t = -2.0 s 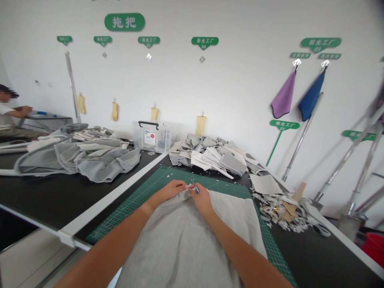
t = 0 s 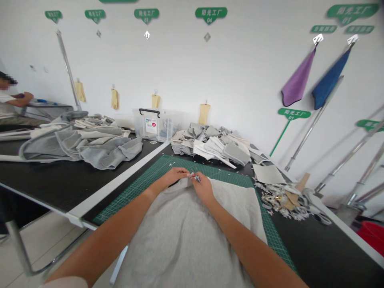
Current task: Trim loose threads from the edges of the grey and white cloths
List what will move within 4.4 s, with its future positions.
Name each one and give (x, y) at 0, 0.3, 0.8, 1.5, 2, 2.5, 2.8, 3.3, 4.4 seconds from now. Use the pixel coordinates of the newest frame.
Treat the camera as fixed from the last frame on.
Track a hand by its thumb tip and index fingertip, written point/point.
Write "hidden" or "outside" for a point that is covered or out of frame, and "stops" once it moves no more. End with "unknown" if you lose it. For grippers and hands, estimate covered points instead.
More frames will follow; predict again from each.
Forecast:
light grey cloth panel: (191, 236) (190, 236) (190, 236) (190, 234) (190, 232) (190, 232) (190, 232) (192, 223) (222, 188)
blue-handled thread snips: (197, 178) (192, 173) hidden hidden hidden hidden (197, 175) (201, 173) (348, 64)
left hand: (189, 175)/(190, 176) (189, 171)/(190, 174) (190, 172)/(191, 174) (191, 173)/(191, 176) (191, 173)/(192, 176) (191, 172)/(192, 174) (192, 173)/(192, 175) (193, 172)/(190, 176) (191, 147)/(194, 146)

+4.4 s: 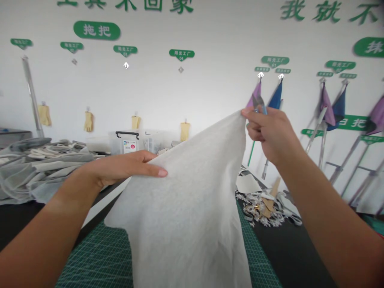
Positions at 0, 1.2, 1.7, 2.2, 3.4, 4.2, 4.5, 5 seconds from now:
light grey cloth panel: (189, 212) hidden (191, 231) (190, 245) (178, 256) (176, 259) (178, 260) (177, 269)
blue-handled thread snips: (260, 106) hidden (247, 169) (214, 188) (192, 198) stops

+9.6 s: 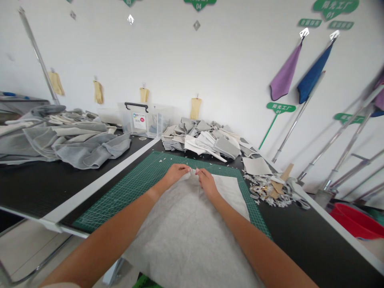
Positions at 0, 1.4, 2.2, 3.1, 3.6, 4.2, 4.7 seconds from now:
light grey cloth panel: (187, 232) (189, 218) (195, 225) stops
left hand: (191, 169)/(191, 171) (167, 157)/(169, 153) (214, 180)/(214, 182) (217, 179)/(219, 176) (218, 179)/(215, 177) (217, 175)/(217, 175) (215, 172)/(215, 173)

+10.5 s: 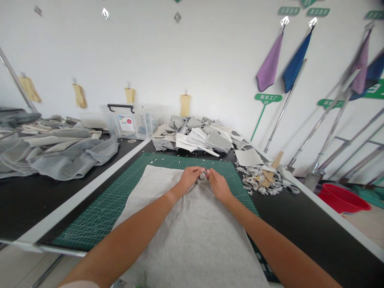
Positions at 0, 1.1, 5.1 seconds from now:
light grey cloth panel: (188, 226) (188, 224) (175, 158)
blue-handled thread snips: hidden (215, 170) (374, 121)
right hand: (209, 171)/(208, 179) (208, 171)/(212, 175) (337, 124)/(347, 139)

